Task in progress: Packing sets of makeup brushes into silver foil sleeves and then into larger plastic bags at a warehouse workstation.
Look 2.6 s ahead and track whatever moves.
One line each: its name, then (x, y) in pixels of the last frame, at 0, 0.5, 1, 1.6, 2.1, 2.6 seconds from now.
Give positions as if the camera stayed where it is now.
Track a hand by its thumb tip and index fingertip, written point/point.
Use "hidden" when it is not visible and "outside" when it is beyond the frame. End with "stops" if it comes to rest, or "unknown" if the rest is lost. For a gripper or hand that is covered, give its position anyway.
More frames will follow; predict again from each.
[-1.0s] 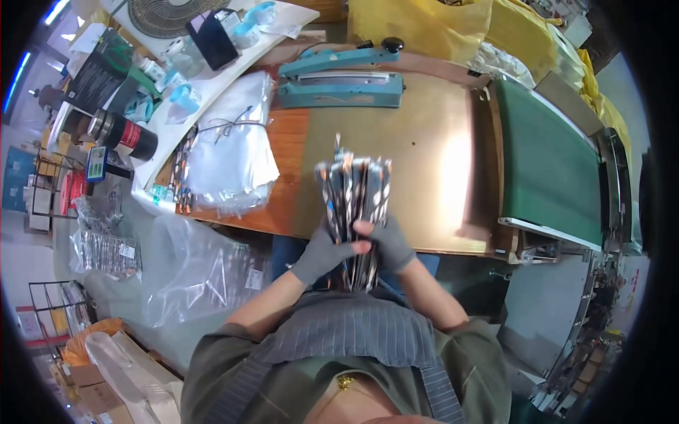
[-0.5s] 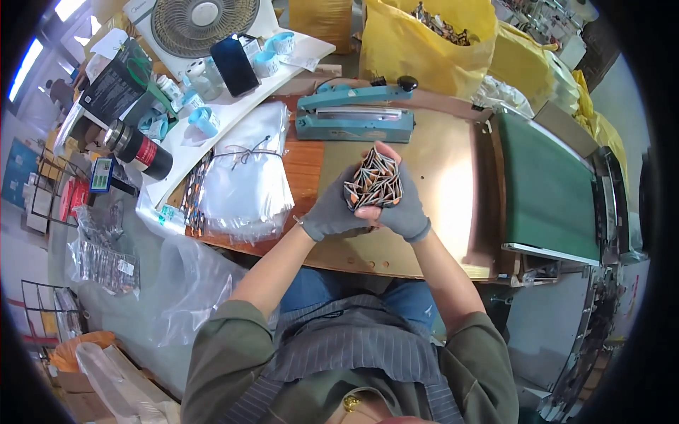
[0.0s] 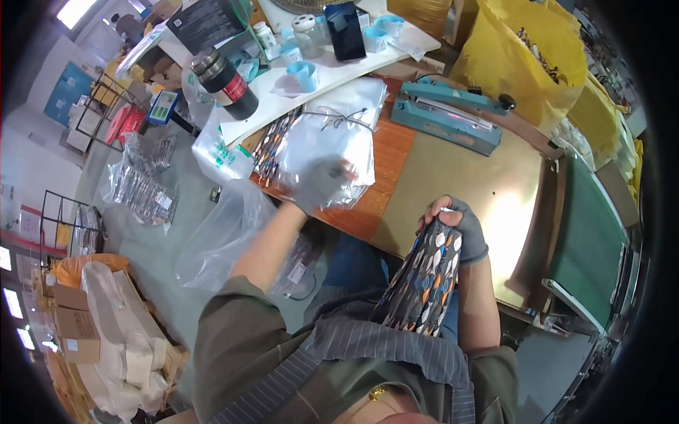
bundle of patterned foil brush sleeves: (424, 278) (412, 279) (427, 277) (502, 192) (496, 202) (439, 198)
clear plastic bag: (331, 148) (409, 183) (445, 246) (503, 195) (499, 200) (445, 188)
left hand: (356, 184)/(352, 173) (410, 187)/(410, 198) (449, 267)/(433, 268) (474, 162)/(466, 161) (492, 154)/(491, 152) (455, 181)/(451, 169)
right hand: (449, 216)/(437, 212) (435, 215)/(423, 198) (462, 256)/(441, 236) (548, 200)/(549, 198) (560, 194)/(564, 187) (497, 124)/(505, 127)

